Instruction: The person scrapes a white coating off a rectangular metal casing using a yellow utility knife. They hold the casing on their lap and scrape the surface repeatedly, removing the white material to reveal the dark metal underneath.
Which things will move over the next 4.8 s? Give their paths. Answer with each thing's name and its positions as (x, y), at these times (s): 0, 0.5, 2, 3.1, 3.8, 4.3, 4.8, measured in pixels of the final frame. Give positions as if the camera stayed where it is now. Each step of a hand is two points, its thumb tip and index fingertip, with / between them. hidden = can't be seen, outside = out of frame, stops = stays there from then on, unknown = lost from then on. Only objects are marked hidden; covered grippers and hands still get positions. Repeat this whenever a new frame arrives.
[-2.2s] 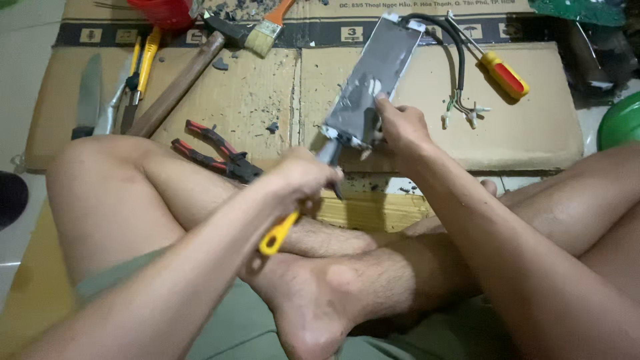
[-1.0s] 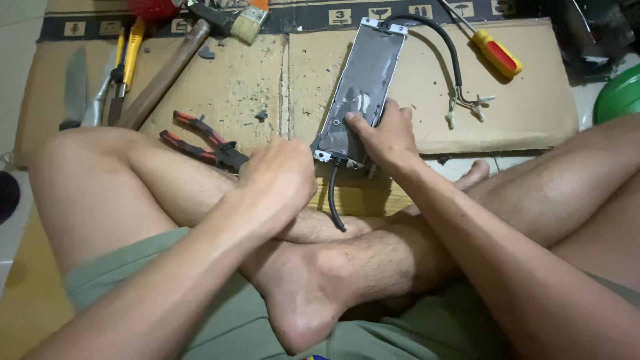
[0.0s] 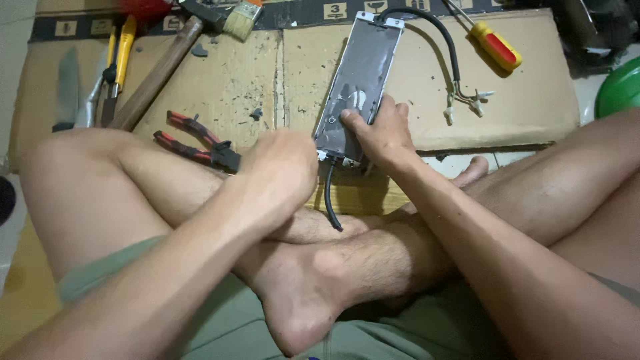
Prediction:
yellow utility knife with long blade: (314, 137) (314, 137) (312, 144) hidden (255, 234) stops
left hand: (298, 165)/(299, 177) (293, 159)/(294, 166) (296, 161)/(297, 179) (318, 173)/(317, 174) (306, 182)/(303, 174) (296, 161)/(299, 168) (295, 166)/(300, 168)

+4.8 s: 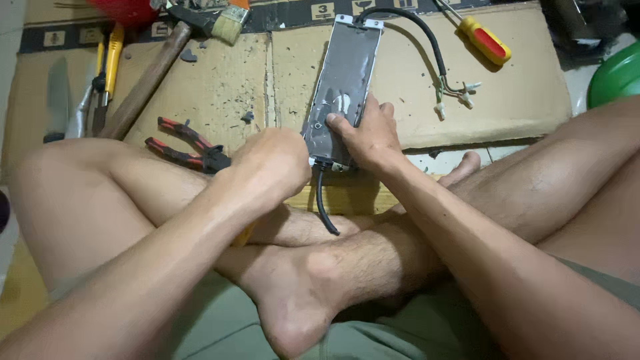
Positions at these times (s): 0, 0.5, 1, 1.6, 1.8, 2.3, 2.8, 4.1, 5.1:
yellow utility knife with long blade: (245, 233) (267, 222) (243, 223) (248, 218) (245, 219) (248, 216) (265, 210) (216, 200) (258, 170)
left hand: (286, 166)/(292, 168) (303, 164)/(304, 169) (288, 185)/(287, 170) (292, 167)/(292, 167) (290, 159)/(289, 161) (293, 171)/(291, 165) (306, 170)/(299, 160) (285, 152)/(278, 177) (305, 123)/(294, 136)

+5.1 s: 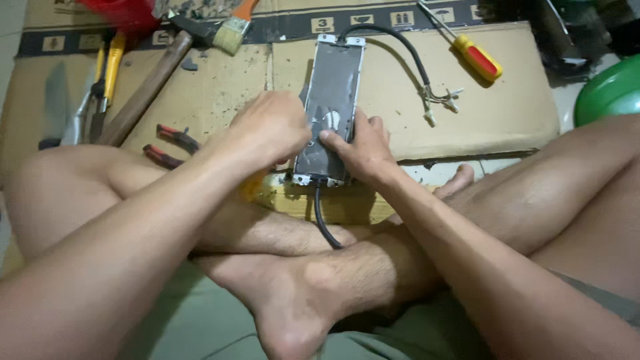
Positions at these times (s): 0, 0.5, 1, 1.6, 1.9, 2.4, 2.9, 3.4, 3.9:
rectangular metal casing with cables: (330, 110) (330, 110) (331, 111) (330, 110) (319, 112) (314, 99) (313, 122) (320, 115) (311, 109)
yellow utility knife with long blade: (256, 181) (255, 177) (271, 165) (271, 154) (257, 163) (212, 177) (256, 134) (295, 143) (293, 143)
left hand: (303, 136)/(292, 147) (294, 129)/(293, 139) (301, 135)/(301, 138) (284, 141)/(282, 154) (282, 166)/(285, 161) (255, 138)/(259, 167) (243, 140)/(243, 146) (287, 155)/(281, 163) (287, 140)/(278, 152)
right hand: (322, 136)/(347, 125) (322, 135)/(347, 126) (323, 136)/(347, 125) (322, 137)/(347, 121) (314, 136)/(340, 116) (300, 153)/(341, 109) (346, 119)/(302, 89) (343, 99)/(352, 100) (334, 100)/(349, 86)

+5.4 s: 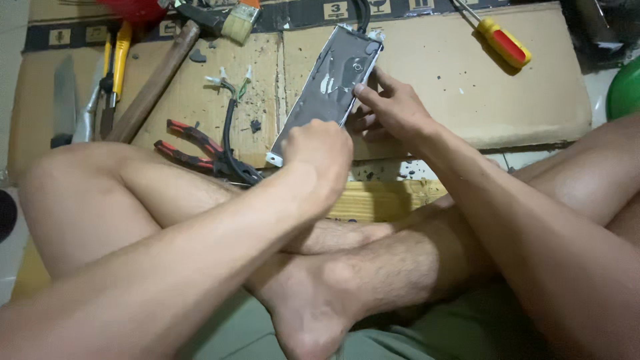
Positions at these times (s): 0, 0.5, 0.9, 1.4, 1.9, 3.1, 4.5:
rectangular metal casing with cables: (326, 98) (327, 101) (329, 103) (329, 102) (329, 102) (325, 104) (313, 109)
yellow utility knife with long blade: hidden (310, 139) (323, 145) (322, 136) (319, 134) hidden (303, 151)
left hand: (321, 151)/(328, 161) (277, 159)/(277, 173) (315, 157)/(300, 173) (320, 140)/(295, 159) (319, 137)/(294, 147) (322, 134)/(319, 151) (291, 164)/(279, 170)
right hand: (357, 86)/(351, 73) (355, 86)/(355, 70) (357, 87)/(351, 73) (357, 86)/(351, 76) (357, 86)/(354, 69) (344, 95)/(352, 86) (340, 95)/(341, 95)

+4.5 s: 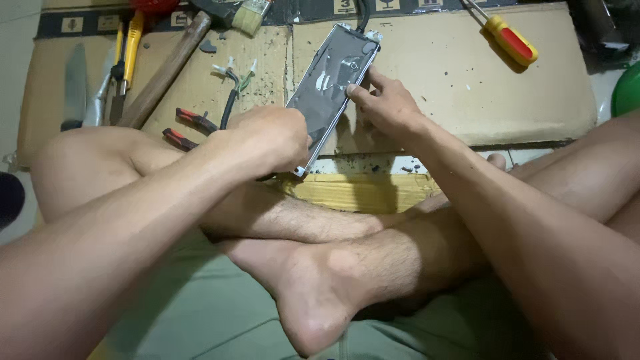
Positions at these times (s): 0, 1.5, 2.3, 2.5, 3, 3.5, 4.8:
yellow utility knife with long blade: (312, 138) (305, 145) hidden hidden hidden (304, 148) (309, 145)
left hand: (300, 150)/(288, 157) (283, 150)/(278, 162) (285, 152)/(281, 156) (282, 153)/(279, 164) (302, 150)/(299, 163) (279, 171)/(279, 172) (290, 166)/(289, 164)
right hand: (350, 85)/(350, 85) (336, 92)/(346, 77) (344, 87)/(340, 84) (344, 88)/(342, 87) (335, 94)/(340, 95) (340, 86)/(335, 92) (341, 85)/(338, 88)

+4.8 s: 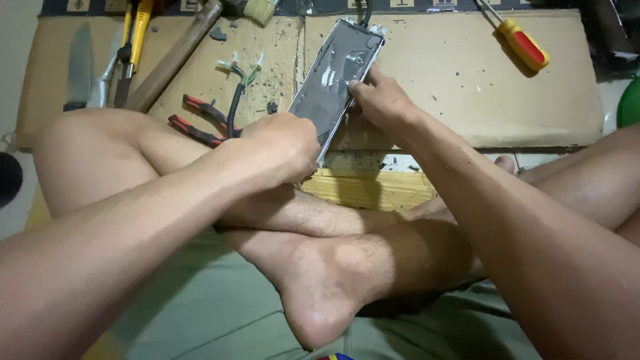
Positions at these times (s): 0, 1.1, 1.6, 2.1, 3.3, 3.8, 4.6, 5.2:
yellow utility knife with long blade: (321, 138) (222, 212) (251, 213) (278, 214) (301, 164) (283, 183) (256, 212) (251, 208)
left hand: (301, 159)/(299, 156) (294, 172)/(279, 183) (301, 174)/(299, 166) (318, 171)/(319, 171) (286, 181)/(283, 192) (288, 179)/(276, 180) (300, 175)/(296, 181) (306, 177)/(297, 178)
right hand: (355, 80)/(351, 83) (355, 80)/(351, 84) (353, 83)/(348, 74) (352, 78)/(351, 65) (348, 79)/(339, 74) (349, 81)/(343, 70) stops

